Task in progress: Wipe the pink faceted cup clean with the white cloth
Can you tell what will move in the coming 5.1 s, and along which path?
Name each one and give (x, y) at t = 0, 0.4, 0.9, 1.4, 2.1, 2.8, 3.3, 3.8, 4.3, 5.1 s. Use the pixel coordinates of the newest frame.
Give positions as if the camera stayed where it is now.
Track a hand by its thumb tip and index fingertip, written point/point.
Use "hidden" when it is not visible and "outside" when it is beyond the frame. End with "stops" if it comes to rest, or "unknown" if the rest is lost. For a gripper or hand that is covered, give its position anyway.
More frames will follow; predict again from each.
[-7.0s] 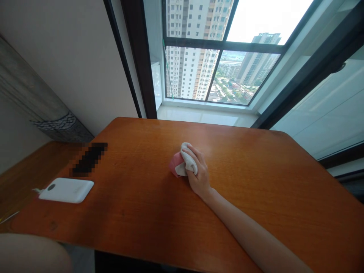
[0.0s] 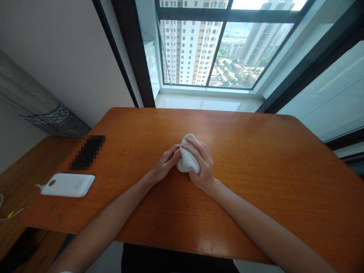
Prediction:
pink faceted cup: (178, 154) (181, 153) (178, 153) (181, 152) (179, 152) (178, 151) (173, 145) (175, 145) (180, 148) (185, 149)
white cloth: (188, 155) (192, 153) (188, 154) (194, 148) (191, 153) (190, 150) (185, 153) (188, 152) (196, 149) (242, 137)
left hand: (182, 154)/(188, 149) (181, 152)/(186, 147) (180, 152)/(185, 147) (181, 153)/(186, 145) (182, 154)/(187, 146) (175, 141)/(184, 142) (171, 141)/(174, 140) (170, 141)/(172, 138) (189, 166)/(180, 139) (188, 159)/(178, 141)
right hand: (187, 162)/(182, 146) (191, 157)/(186, 143) (187, 160)/(182, 146) (194, 151)/(189, 142) (188, 160)/(185, 144) (190, 154)/(186, 138) (186, 161)/(181, 141) (187, 157)/(184, 139) (195, 146)/(194, 135) (246, 135)/(241, 126)

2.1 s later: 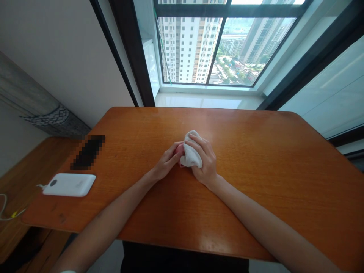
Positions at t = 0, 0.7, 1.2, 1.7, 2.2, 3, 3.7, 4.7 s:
pink faceted cup: (180, 151) (178, 150) (173, 144) (176, 144) (181, 147) (185, 147) stops
white cloth: (191, 152) (190, 148) (185, 152) (188, 151) (196, 148) (243, 134) (188, 185) (189, 185)
left hand: (183, 152)/(187, 145) (175, 139)/(185, 140) (171, 140)/(174, 138) (170, 139)/(172, 136) (190, 164)/(180, 138) (189, 158)/(178, 139) (189, 158)/(179, 140) (168, 140)/(167, 132)
right hand: (188, 158)/(185, 142) (190, 153)/(186, 137) (186, 159)/(181, 139) (188, 155)/(184, 137) (196, 144)/(194, 133) (247, 132)/(242, 123) (174, 206)/(167, 178) (206, 144)/(208, 134)

